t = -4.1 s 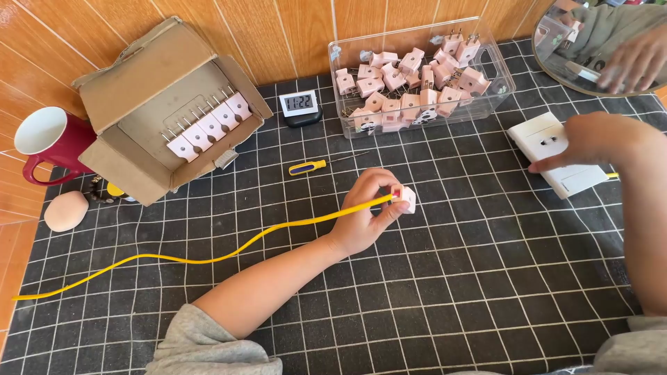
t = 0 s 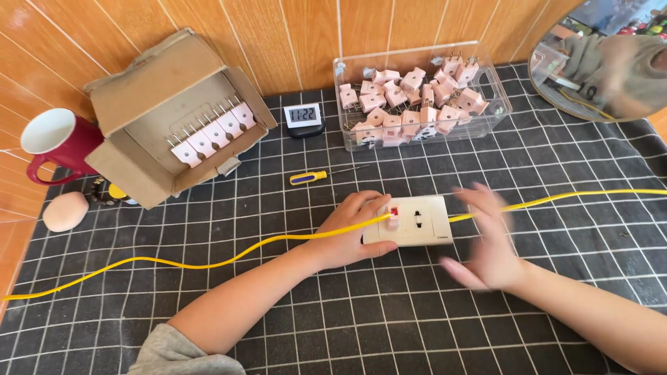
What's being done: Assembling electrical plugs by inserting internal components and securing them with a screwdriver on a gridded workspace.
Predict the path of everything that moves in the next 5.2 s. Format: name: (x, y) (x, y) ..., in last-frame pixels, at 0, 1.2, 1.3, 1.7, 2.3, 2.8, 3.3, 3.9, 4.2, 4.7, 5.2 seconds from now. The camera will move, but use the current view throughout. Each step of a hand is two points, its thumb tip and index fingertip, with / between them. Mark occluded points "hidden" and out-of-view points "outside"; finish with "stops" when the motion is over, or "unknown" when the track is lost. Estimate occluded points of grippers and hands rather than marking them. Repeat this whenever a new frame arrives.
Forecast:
right hand: (455, 266)/(480, 215) (413, 247)/(418, 183) (412, 246)/(412, 193) (414, 247)/(415, 187) (414, 245)/(409, 198) stops

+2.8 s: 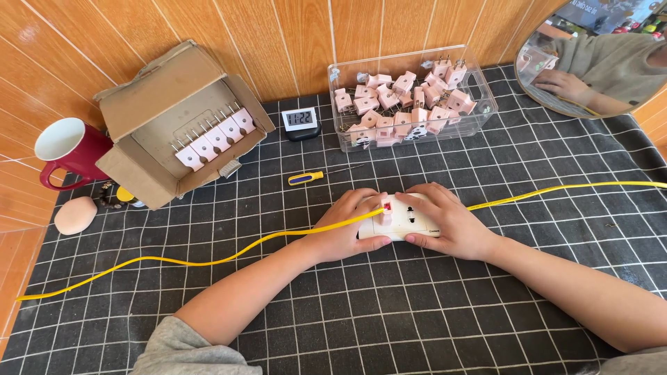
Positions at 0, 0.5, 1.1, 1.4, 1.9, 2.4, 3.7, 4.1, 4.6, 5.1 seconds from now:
right hand: (406, 238)/(398, 196) (407, 239)/(399, 199) (407, 240)/(400, 194) (407, 240)/(399, 197) (406, 240)/(399, 197) (406, 239)/(400, 197) (407, 241)/(403, 187) stops

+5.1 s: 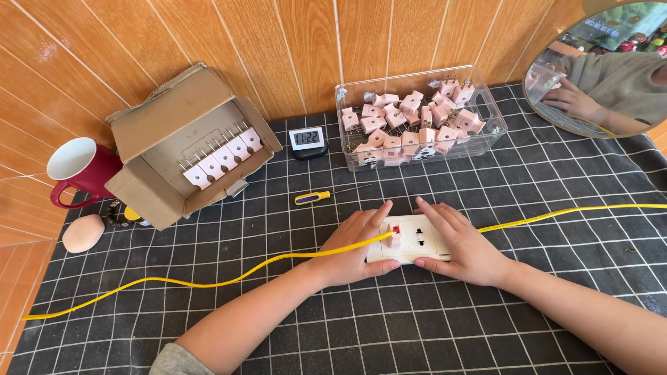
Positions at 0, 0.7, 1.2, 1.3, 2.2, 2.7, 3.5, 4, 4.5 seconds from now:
pink plug with yellow cable: (395, 235) (395, 235) (395, 235) (395, 235) (395, 235) (395, 235) (395, 235) (403, 233) (427, 208)
right hand: (416, 266)/(413, 206) (416, 263)/(407, 217) (416, 263)/(408, 217) (416, 263)/(408, 217) (417, 266)/(413, 207) (417, 266)/(415, 205) (410, 259)/(404, 218) (395, 244)/(391, 228) (416, 221)/(412, 208)

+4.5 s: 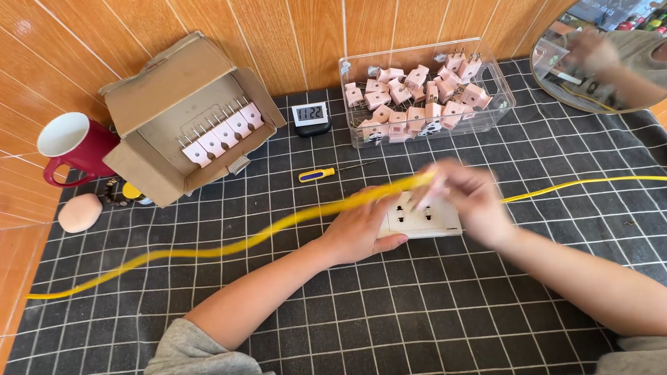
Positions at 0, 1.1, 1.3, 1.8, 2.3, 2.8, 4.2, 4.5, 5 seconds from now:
pink plug with yellow cable: (436, 181) (431, 205) stops
right hand: (425, 194)/(420, 181) (424, 242)/(422, 179) stops

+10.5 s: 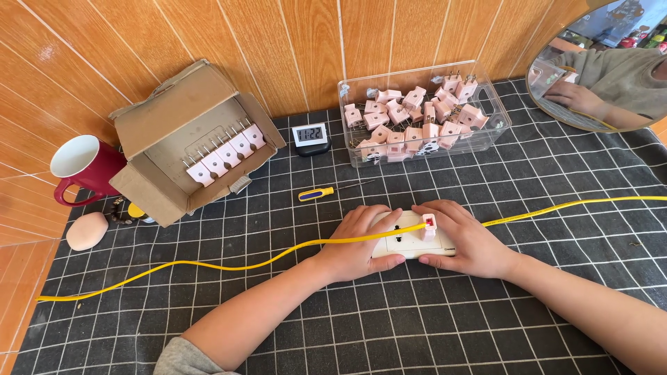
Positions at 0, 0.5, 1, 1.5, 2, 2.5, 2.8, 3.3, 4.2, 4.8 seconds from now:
right hand: (420, 263)/(416, 213) (420, 262)/(416, 212) (420, 262)/(415, 212) (419, 263)/(416, 212) (421, 264)/(420, 201) (420, 265)/(422, 200) (420, 264)/(418, 208) stops

